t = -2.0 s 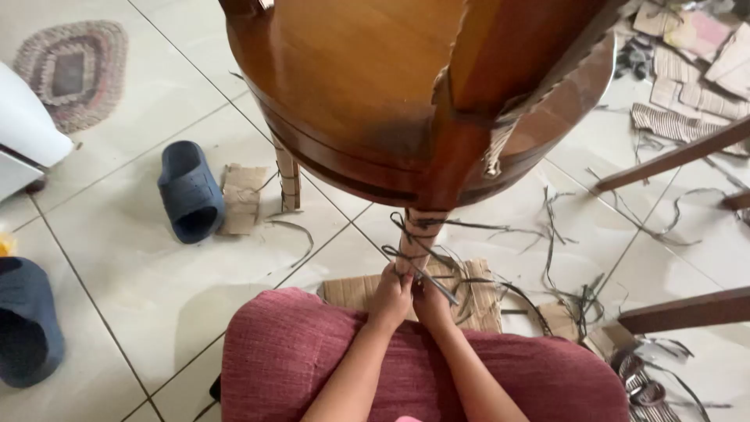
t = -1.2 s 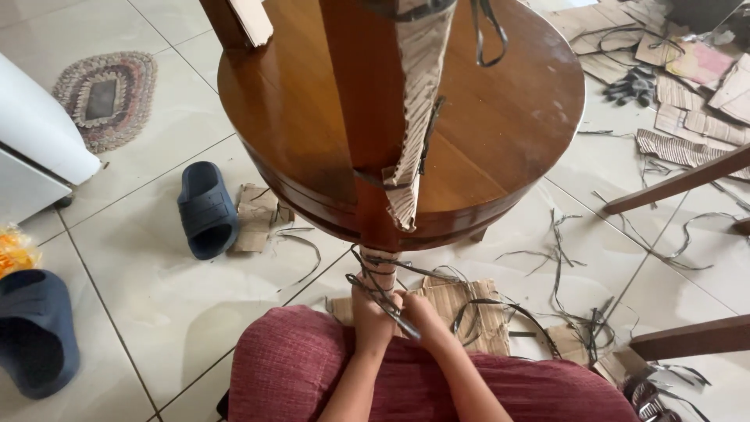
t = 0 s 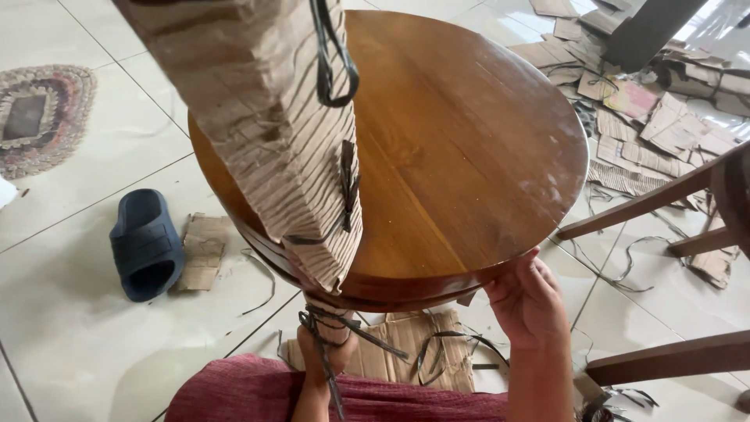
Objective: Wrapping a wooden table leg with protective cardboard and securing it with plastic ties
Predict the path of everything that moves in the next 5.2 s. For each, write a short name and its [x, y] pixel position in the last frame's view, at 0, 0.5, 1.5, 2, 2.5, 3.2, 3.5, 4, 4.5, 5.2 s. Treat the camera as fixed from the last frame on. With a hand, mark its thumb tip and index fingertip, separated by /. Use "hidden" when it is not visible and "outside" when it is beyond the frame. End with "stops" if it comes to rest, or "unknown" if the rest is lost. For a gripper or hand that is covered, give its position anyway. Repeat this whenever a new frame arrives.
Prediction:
round wooden chair: [393, 152] [406, 142] [406, 137] [408, 140] [407, 135] [344, 131] [330, 132] [320, 145] stops
thin plastic tie scrap: hidden hidden hidden hidden hidden hidden hidden [421, 356] [388, 322] [403, 343]
left hand: [321, 320]/[315, 331] [306, 289]/[310, 270] [306, 268]/[282, 252] [344, 278]/[273, 263] [401, 313]/[345, 274] [318, 281]/[228, 226] [297, 265]/[204, 219] [359, 404]/[342, 418] [401, 397]/[371, 398] [409, 336]/[421, 340]
right hand: [530, 252]/[500, 249] [496, 259]/[472, 249] [437, 279]/[430, 275] [450, 286]/[430, 295] [419, 325]/[432, 308] [360, 341]/[376, 308] [338, 338]/[366, 311] [421, 351]/[435, 365] [389, 329]/[383, 326] [414, 368]/[409, 372]

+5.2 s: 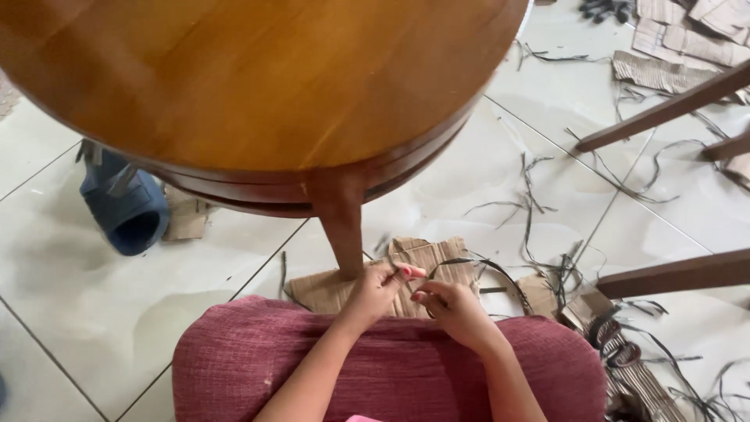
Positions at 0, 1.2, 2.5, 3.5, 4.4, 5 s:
corrugated cardboard strip: [633, 375] [648, 387] [412, 301] [353, 272] [347, 262] [350, 260]
left hand: [411, 270]/[424, 273] [634, 387]/[631, 387] [414, 320]/[397, 285] [327, 267]/[313, 241] [331, 249]/[294, 240] [380, 313]/[377, 329]
right hand: [418, 300]/[413, 304] [560, 335]/[579, 324] [446, 324]/[458, 275] [394, 288]/[398, 268] [375, 278]/[383, 261] [385, 283]/[389, 261]

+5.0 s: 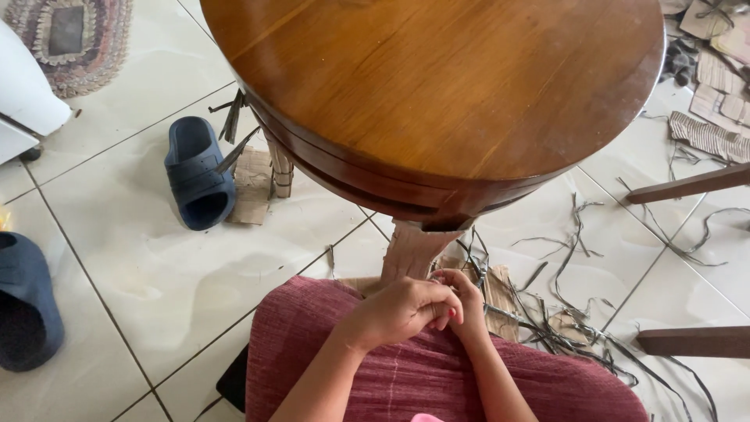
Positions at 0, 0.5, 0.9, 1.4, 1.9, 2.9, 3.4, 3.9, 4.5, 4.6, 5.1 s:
corrugated cardboard strip: [410, 256] [410, 256] [410, 256] [410, 256] [410, 256] [410, 256] [410, 256] [410, 256] [405, 266] [407, 267] [424, 247]
black-handled scissors: [453, 303] [453, 303] [453, 303] [473, 303] [465, 307] [469, 301] [444, 305] stops
black plastic tie: hidden [471, 282] [460, 259] [494, 246] [534, 267] [501, 258] [492, 226] [484, 213] [380, 223] [383, 234] [411, 240]
left hand: [452, 309]/[447, 323] [448, 327]/[453, 308] [446, 332]/[437, 320] [468, 322]/[465, 276] [448, 333]/[448, 315] [418, 312]/[413, 319] [389, 241]/[385, 242] [390, 208]/[399, 204] [383, 227]/[363, 236] [397, 234]/[372, 243] [413, 240]/[403, 263]
right hand: [432, 288]/[438, 268] [470, 282]/[473, 275] [451, 267]/[460, 280] [494, 261]/[491, 257] [542, 277]/[543, 272] [500, 271]/[502, 269] [499, 248]/[496, 237] [486, 210]/[471, 202] [453, 249]/[472, 222] [442, 252]/[472, 222] [442, 238]/[481, 239]

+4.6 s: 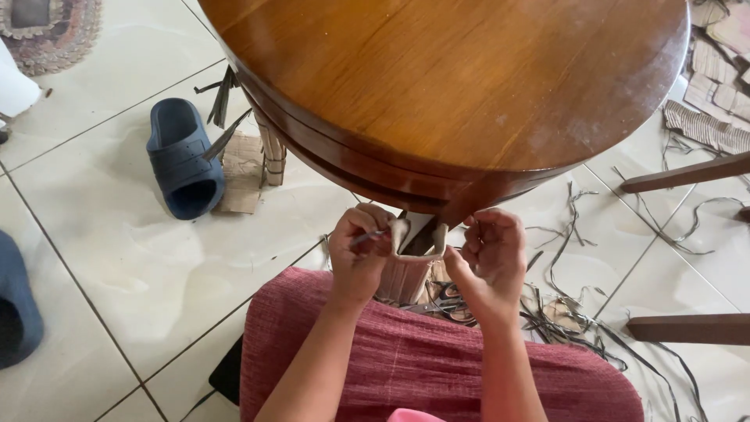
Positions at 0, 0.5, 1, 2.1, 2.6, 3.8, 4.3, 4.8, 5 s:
corrugated cardboard strip: [410, 267] [428, 246] [429, 227] [436, 245] stops
black plastic tie: [384, 232] [414, 239] [467, 225] [461, 240] [453, 236] [448, 230] [460, 227] [471, 228] [478, 238]
left hand: [400, 233]/[373, 242] [417, 240]/[406, 264] [448, 237]/[454, 240] [453, 249]/[463, 259] [449, 261]/[456, 272] [426, 245]/[429, 263] [456, 242]/[461, 249] [473, 237]/[485, 237] [471, 233]/[476, 232]
right hand: [445, 251]/[477, 220] [445, 236]/[486, 238] [478, 234]/[486, 238] [466, 255]/[462, 248] [459, 243]/[458, 239] [479, 212]/[461, 208] [486, 214]/[476, 216] [486, 225]/[480, 226] [477, 243]/[482, 244]

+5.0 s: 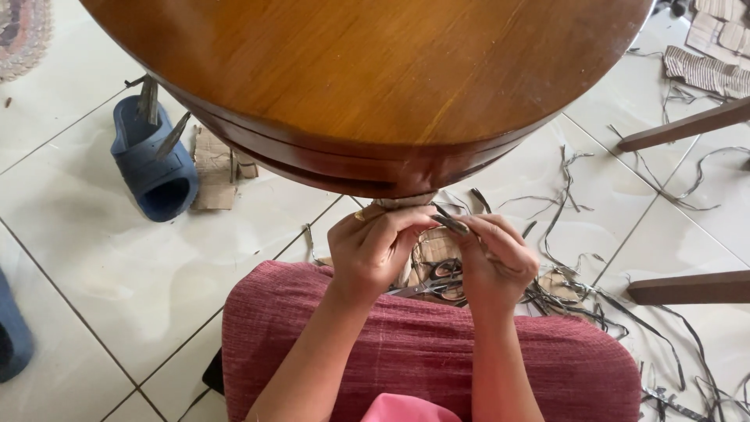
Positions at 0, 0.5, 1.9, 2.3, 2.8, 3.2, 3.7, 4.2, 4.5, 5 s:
black plastic tie: [443, 218] [443, 212] [427, 215] [427, 214] [425, 213] [418, 212] stops
black plastic tie: hidden hidden hidden hidden hidden hidden hidden [477, 243] [471, 258] [450, 214]
left hand: [432, 213]/[434, 213] [434, 225]/[438, 217] [422, 234]/[429, 227] [406, 242]/[409, 233] [427, 220]/[399, 240] [400, 214]/[379, 264] [405, 227]/[378, 271] [482, 308]/[440, 327] [462, 309]/[442, 307] [357, 250]/[350, 249]
right hand: [447, 222]/[451, 223] [453, 236]/[447, 230] [440, 222]/[435, 213] [436, 215]/[432, 215] [429, 226]/[433, 223] [430, 198]/[434, 200] [455, 206]/[465, 199] [477, 253]/[479, 250] [467, 269]/[467, 268] [461, 230]/[461, 222]

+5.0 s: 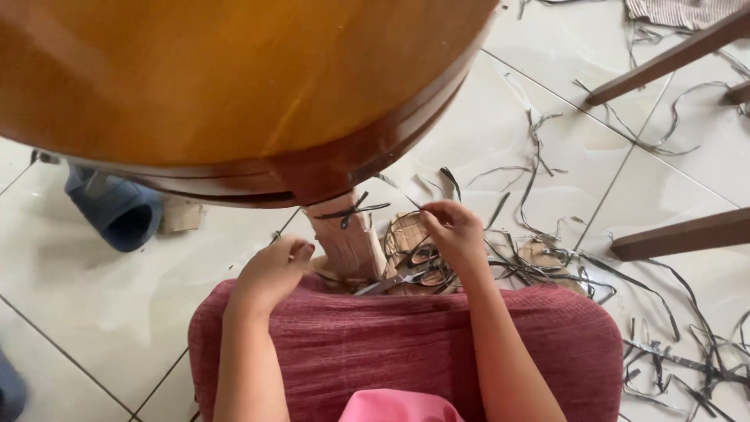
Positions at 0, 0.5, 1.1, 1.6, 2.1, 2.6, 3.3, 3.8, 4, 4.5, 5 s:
black plastic tie: [410, 202] [354, 204] [356, 239] [361, 236] [354, 245] [360, 250] [357, 241] [351, 229] [351, 232] [365, 228] [372, 224]
left hand: [314, 253]/[311, 253] [301, 225]/[311, 207] [341, 265]/[340, 264] [352, 252]/[357, 240] [343, 253]/[355, 254] [350, 262]/[359, 268] [350, 257]/[355, 267] [328, 253]/[332, 255] [327, 238]/[330, 233] [356, 244]/[363, 240] [364, 232]/[365, 222]
right hand: [423, 216]/[423, 207] [382, 197]/[372, 191] [369, 246]/[364, 241] [353, 271]/[354, 275] [361, 239]/[355, 234] [376, 242]/[363, 236] [365, 230]/[359, 242] [371, 202]/[358, 204] [381, 198]/[371, 204] [383, 201]/[379, 207] [373, 227]/[375, 234]

